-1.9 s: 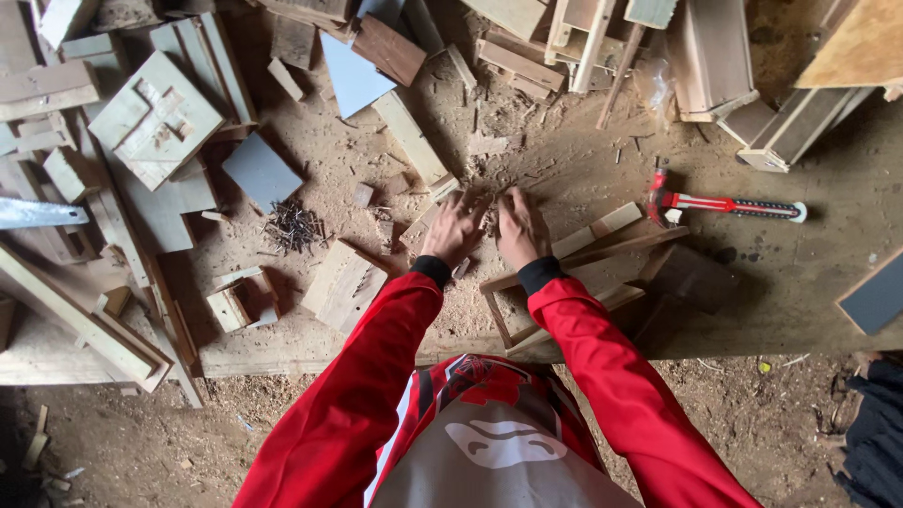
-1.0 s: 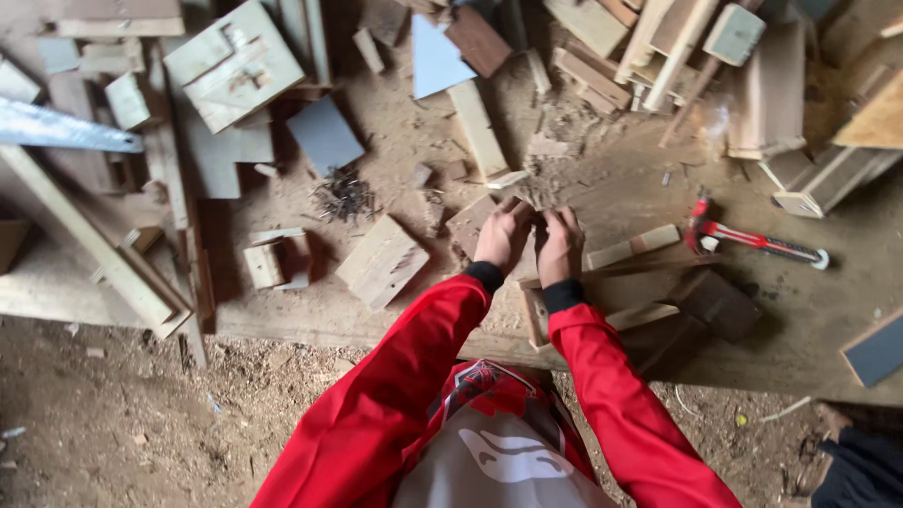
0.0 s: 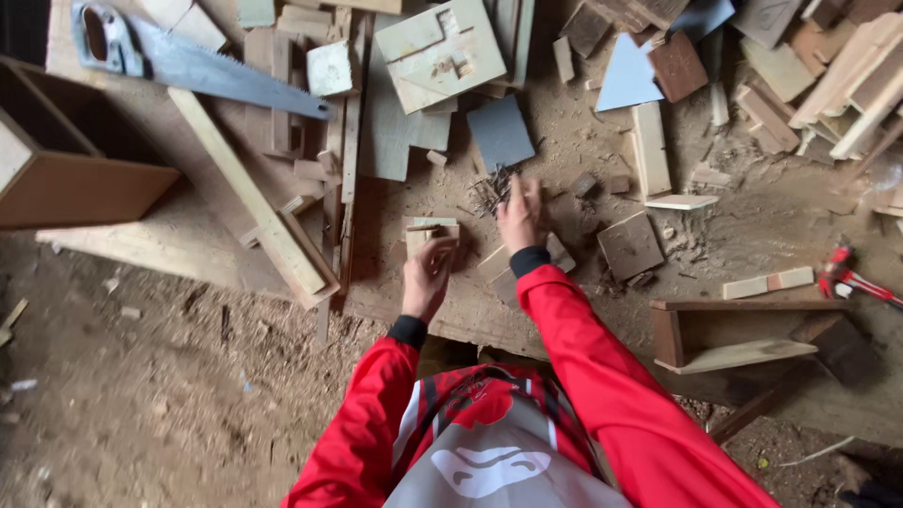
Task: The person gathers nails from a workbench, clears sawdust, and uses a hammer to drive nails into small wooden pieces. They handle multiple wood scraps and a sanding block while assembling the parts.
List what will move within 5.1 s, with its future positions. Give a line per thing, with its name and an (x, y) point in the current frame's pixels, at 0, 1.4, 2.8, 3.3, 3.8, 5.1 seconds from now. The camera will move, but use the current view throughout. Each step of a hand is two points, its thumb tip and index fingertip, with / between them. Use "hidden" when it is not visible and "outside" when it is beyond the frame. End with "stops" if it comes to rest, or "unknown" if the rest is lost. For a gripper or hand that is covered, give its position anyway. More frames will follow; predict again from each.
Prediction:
open wooden frame: (741, 336) (793, 352) hidden hidden hidden outside
brown square wood piece: (631, 246) (614, 252) outside stops
thin pale wood slat: (681, 202) (681, 202) (717, 169) outside stops
jagged flat wood scrap: (711, 176) (711, 176) (711, 176) (711, 176) (725, 203) (721, 225)
small wood cube: (584, 185) (584, 185) (584, 185) (598, 174) (612, 163) (725, 224)
left hand: (446, 258)/(452, 240) (639, 297)/(658, 244) (618, 196)/(617, 180) (632, 177)/(626, 157) (608, 174)/(609, 150) outside
right hand: (497, 206)/(507, 178) (799, 405)/(795, 392) (828, 143)/(811, 144) (806, 126)/(807, 125) (751, 209)/(758, 194) outside

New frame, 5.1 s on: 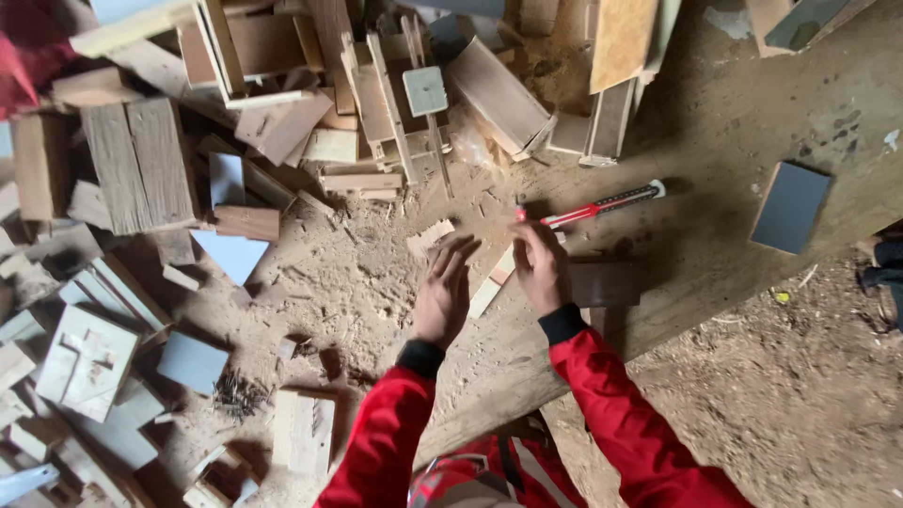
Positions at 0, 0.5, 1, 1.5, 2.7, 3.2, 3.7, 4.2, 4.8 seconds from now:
grey-blue square board: (790, 207) (790, 207) (790, 207) (790, 207) (514, 354) (398, 433) (445, 421) (452, 408) (440, 399)
left hand: (462, 265)/(473, 240) (564, 349)/(558, 319) (649, 369)/(639, 342) (724, 301)/(718, 278) (473, 450)/(458, 422) (362, 441)/(350, 417) (295, 380)/(280, 358) (349, 338)/(352, 322) (391, 360)/(399, 340)
right hand: (519, 239)/(513, 225) (609, 320)/(609, 297) (714, 332)/(710, 310) (728, 269)/(732, 262) (518, 356)/(537, 361) (409, 446)/(422, 440) (451, 431)/(463, 433) (459, 417)/(467, 421) (447, 412)/(455, 405)

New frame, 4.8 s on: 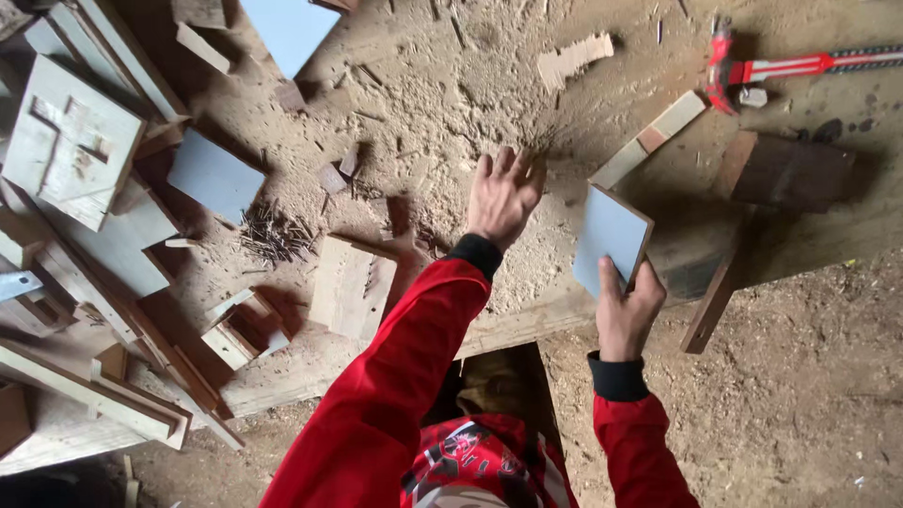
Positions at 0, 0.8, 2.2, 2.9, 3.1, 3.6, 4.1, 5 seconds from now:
grey-blue square board: (612, 243) (605, 236) (627, 280) (608, 273) (586, 263) (645, 218) (672, 250) (635, 259)
left hand: (521, 188)/(537, 164) (295, 218)/(292, 208) (502, 149)/(518, 119) (279, 195)/(274, 193) (230, 231)/(227, 227) (447, 230)/(448, 218) (547, 158)/(552, 133) (286, 215)/(266, 211)
right hand: (605, 262)/(612, 257) (605, 258)/(614, 266) (619, 296)/(622, 303) (603, 289)/(610, 282) (591, 286)/(599, 274) (642, 248)/(650, 249) (666, 271)/(679, 263) (632, 281)/(640, 278)

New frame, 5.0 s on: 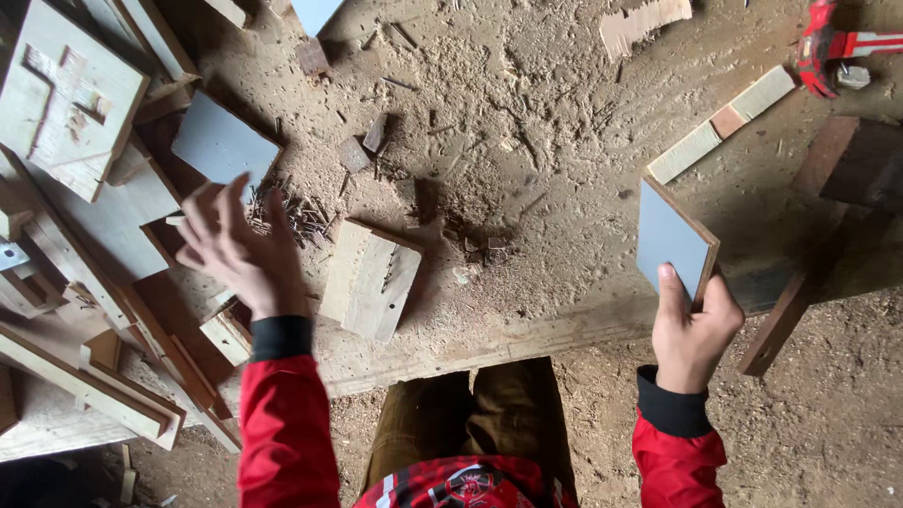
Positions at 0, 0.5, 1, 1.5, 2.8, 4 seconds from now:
grey-blue square board: (676, 243) (676, 242) (632, 231) (468, 263) (569, 230) (702, 289)
left hand: (272, 186)/(248, 180) (494, 101)/(514, 91) (483, 132)/(468, 101) (268, 218)/(250, 208) (421, 186)/(404, 149) (557, 122)/(565, 98)
right hand: (667, 267)/(675, 264) (668, 267)/(674, 268) (632, 258)/(642, 262) (489, 282)/(487, 264) (561, 259)/(570, 262) (695, 313)/(695, 315)

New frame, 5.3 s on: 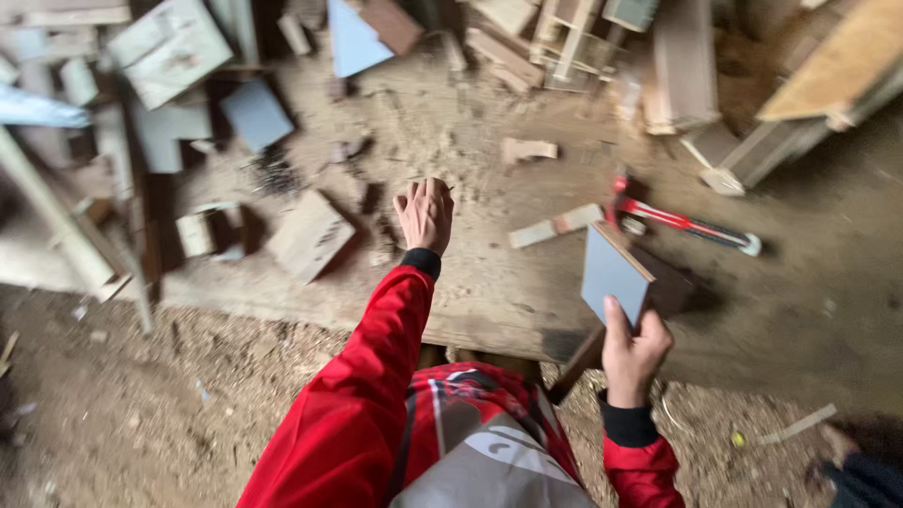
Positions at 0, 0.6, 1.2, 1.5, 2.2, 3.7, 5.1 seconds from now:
grey-blue square board: (615, 278) (512, 259) (592, 286) (630, 293) (599, 268) (512, 191) (512, 191)
single nail: hidden hidden hidden hidden hidden (489, 57) (323, 115)
left hand: (446, 197)/(442, 195) (286, 192)/(274, 173) (515, 159)/(517, 147) (532, 159)/(543, 140) (329, 135)/(323, 124) (481, 49)/(492, 30) (316, 130)/(313, 128)
right hand: (613, 301)/(618, 307) (489, 280)/(499, 277) (578, 298)/(581, 308) (623, 302)/(627, 302) (593, 277)/(602, 286) (513, 65)/(519, 34) (496, 69)/(500, 61)

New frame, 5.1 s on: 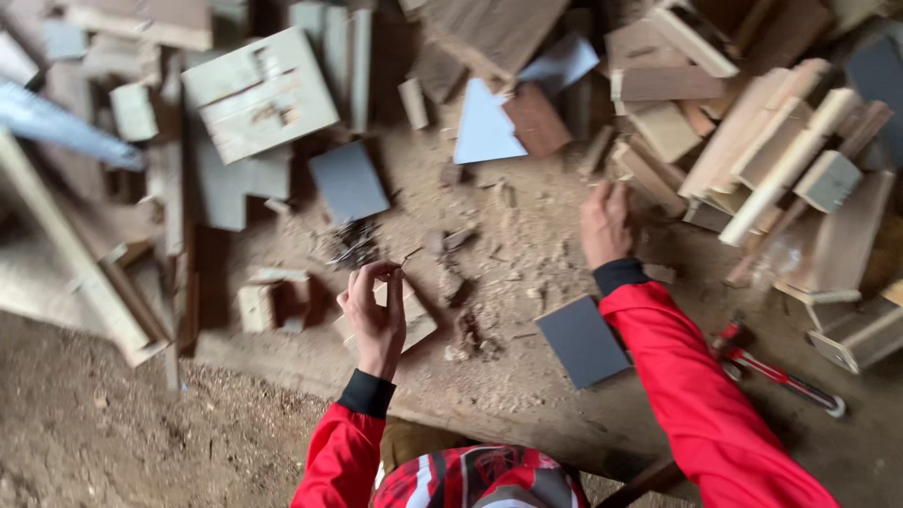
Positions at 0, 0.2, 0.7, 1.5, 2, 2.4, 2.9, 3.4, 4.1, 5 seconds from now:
grey-blue square board: (583, 341) (583, 341) (583, 341) (583, 341) (605, 346) (570, 387) (525, 345) (593, 434) (577, 372) (613, 215)
pale wide wood block: (395, 316) (395, 316) (395, 316) (395, 316) (393, 313) (365, 278) stops
single nail: (411, 254) (336, 275) (304, 275) hidden hidden hidden hidden hidden hidden hidden
left hand: (400, 273)/(396, 269) (336, 288)/(328, 282) (308, 286)/(305, 280) (343, 269)/(344, 261) (421, 342)/(446, 315) (472, 311)/(500, 294) (424, 285)/(444, 260) (419, 298)/(434, 283) (416, 305)/(436, 287) (413, 307)/(432, 277)
right hand: (597, 201)/(604, 195) (601, 197)/(611, 186) (606, 200)/(612, 192) (433, 288)/(436, 268) (594, 366)/(644, 345) (569, 389)/(576, 393) (525, 346)/(526, 349) (601, 423)/(602, 428) (579, 370)/(585, 366) (618, 218)/(613, 221)

